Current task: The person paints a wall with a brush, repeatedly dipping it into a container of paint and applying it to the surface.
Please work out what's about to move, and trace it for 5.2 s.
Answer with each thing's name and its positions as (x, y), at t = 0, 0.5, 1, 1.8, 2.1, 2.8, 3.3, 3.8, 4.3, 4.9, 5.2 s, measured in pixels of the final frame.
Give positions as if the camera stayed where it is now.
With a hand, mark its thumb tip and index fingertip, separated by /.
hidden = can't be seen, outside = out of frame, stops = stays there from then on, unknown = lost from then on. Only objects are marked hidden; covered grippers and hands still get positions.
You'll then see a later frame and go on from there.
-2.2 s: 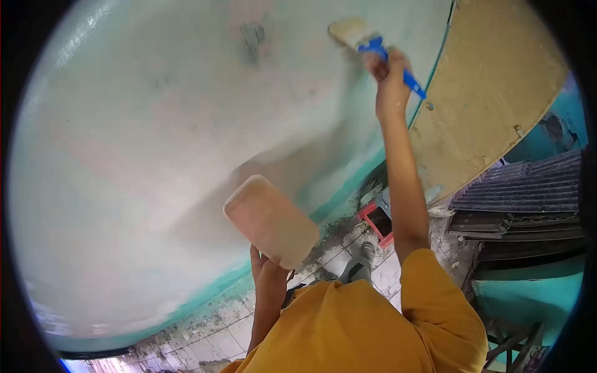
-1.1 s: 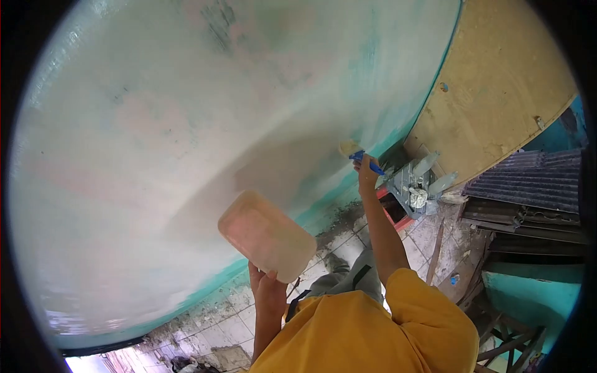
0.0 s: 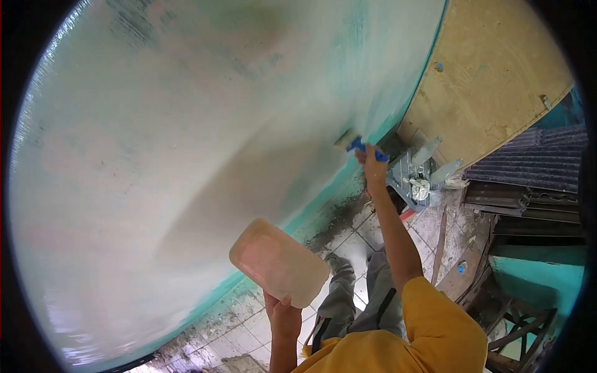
paintbrush with blue handle: (357, 145) (356, 153) (372, 103) (370, 123) (355, 147) (363, 129) (349, 176) (349, 154) (342, 180) (341, 180) (344, 186)
pink plastic paint container: (279, 263) (285, 262) (290, 261) (317, 259) (313, 262) (294, 270) (293, 278) (301, 283) (305, 293) stops
right hand: (369, 145)/(363, 146) (369, 155)/(364, 154) (396, 121)/(388, 112) (389, 133)/(382, 128) (371, 158)/(365, 153) (385, 146)/(378, 138) (361, 181)/(357, 178) (368, 168)/(363, 160) (351, 182)/(349, 180) (354, 187)/(351, 183) (352, 187)/(350, 186)

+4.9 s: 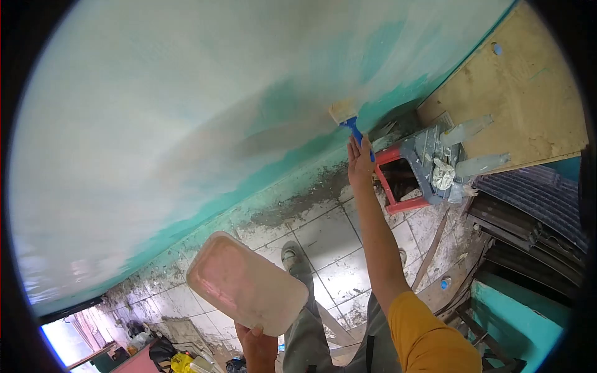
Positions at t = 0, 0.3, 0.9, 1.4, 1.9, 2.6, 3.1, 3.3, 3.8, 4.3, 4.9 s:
paintbrush with blue handle: (350, 123) (350, 135) (342, 109) (327, 137) (329, 128) (352, 111) (322, 165) (315, 147) (302, 149) (305, 154) (302, 159)
pink plastic paint container: (246, 283) (248, 282) (236, 285) (233, 286) (236, 282) (241, 283) (230, 292) (230, 295) (218, 289) (207, 283) (210, 297)
left hand: (262, 327)/(248, 297) (261, 326)/(251, 295) (248, 331)/(238, 297) (242, 330)/(233, 301) (240, 316)/(234, 299) (253, 328)/(242, 298) (242, 334)/(232, 305) (244, 339)/(231, 309) (227, 332)/(218, 302) (208, 322)/(205, 293) (218, 337)/(214, 308)
right hand: (367, 138)/(362, 133) (362, 139)/(358, 139) (361, 133)/(356, 127) (338, 141)/(335, 140) (345, 148)/(340, 143) (375, 143)/(367, 131) (333, 168)/(330, 167) (327, 155)/(324, 154) (318, 165)/(313, 160) (317, 161)/(313, 161) (318, 175)/(315, 169)

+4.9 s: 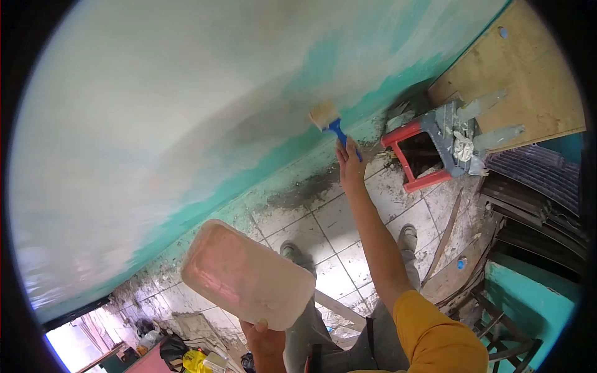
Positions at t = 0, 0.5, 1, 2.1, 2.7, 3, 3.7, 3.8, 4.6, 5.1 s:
paintbrush with blue handle: (334, 126) (333, 119) (334, 141) hidden hidden hidden hidden hidden hidden hidden
pink plastic paint container: (247, 275) (246, 271) (253, 260) hidden hidden hidden hidden hidden hidden hidden
left hand: (262, 323)/(251, 290) (260, 317)/(248, 285) (274, 310)/(254, 278) unknown
right hand: (352, 141)/(347, 137) (348, 128)/(345, 128) (345, 147)/(344, 149) unknown

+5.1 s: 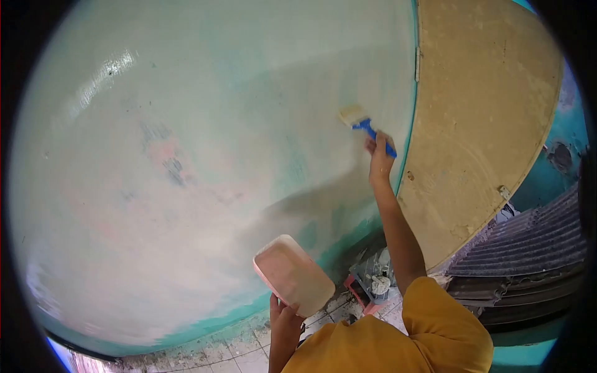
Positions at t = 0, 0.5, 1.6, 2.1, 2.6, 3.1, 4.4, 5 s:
paintbrush with blue handle: (364, 125) (361, 88) (359, 77) (359, 127) (366, 125) (366, 80) (337, 172) (283, 101)
pink plastic paint container: (293, 275) (301, 267) (306, 264) (304, 265) (303, 269) (303, 271) (278, 269) (253, 272)
left hand: (296, 306)/(286, 285) (304, 293)/(292, 277) (308, 289)/(296, 273) (306, 290)/(296, 274) (306, 292)/(295, 277) (305, 293)/(294, 279) (275, 292)/(272, 276) (244, 295)/(246, 278)
right hand: (380, 133)/(375, 134) (377, 84)/(370, 87) (377, 84)/(370, 85) (371, 120)/(365, 129) (381, 133)/(375, 131) (381, 79)/(375, 84) (354, 180)/(349, 178) (306, 113)/(300, 107)

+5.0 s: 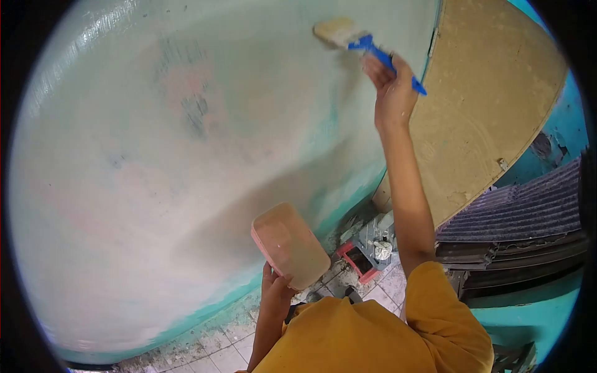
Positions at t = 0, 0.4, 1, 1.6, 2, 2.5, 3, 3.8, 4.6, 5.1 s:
paintbrush with blue handle: (364, 44) (336, 193) (339, 135) (333, 211) (380, 228) (423, 217) (461, 204) (437, 174) (405, 129) (387, 157)
pink plastic paint container: (290, 246) (277, 250) (275, 256) (285, 251) (315, 226) (380, 202) (419, 203) (407, 202) (370, 186) (369, 189)
left hand: (288, 277)/(278, 255) (275, 279)/(266, 259) (273, 284)/(265, 264) (285, 278)/(275, 260) (317, 252)/(302, 236) (393, 233)/(369, 211) (433, 224)/(408, 211) (419, 220)/(394, 214) (375, 201)/(357, 192) (375, 201)/(358, 195)
right hand: (394, 61)/(381, 55) (348, 190)/(342, 189) (360, 151)/(353, 145) (345, 212)/(341, 213) (407, 223)/(399, 224) (434, 208)/(430, 217) (473, 194)/(467, 201) (448, 172)/(443, 176) (419, 137)/(413, 134) (393, 156)/(389, 159)

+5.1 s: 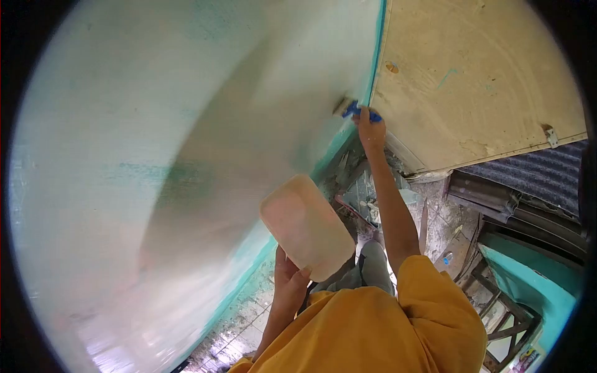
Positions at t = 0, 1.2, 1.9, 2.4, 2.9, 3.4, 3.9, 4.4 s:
paintbrush with blue handle: (354, 109) (363, 70) (347, 118) (342, 128) (337, 108) (341, 138) (344, 110) (335, 166)
pink plastic paint container: (307, 228) (317, 244) (331, 298) (298, 294) (284, 306) (291, 297) (296, 295) (300, 292)
left hand: (310, 268)/(294, 234) (326, 288)/(302, 249) (347, 330)/(324, 303) (304, 326)/(293, 297) (285, 331)/(283, 305) (289, 322)/(287, 302) (294, 324)/(293, 297) (299, 315)/(296, 294)
right hand: (363, 108)/(359, 111) (387, 72)/(375, 72) (359, 115)/(355, 117) (361, 137)/(355, 135) (365, 109)/(355, 109) (360, 142)/(354, 142) (374, 118)/(363, 118) (348, 162)/(344, 163)

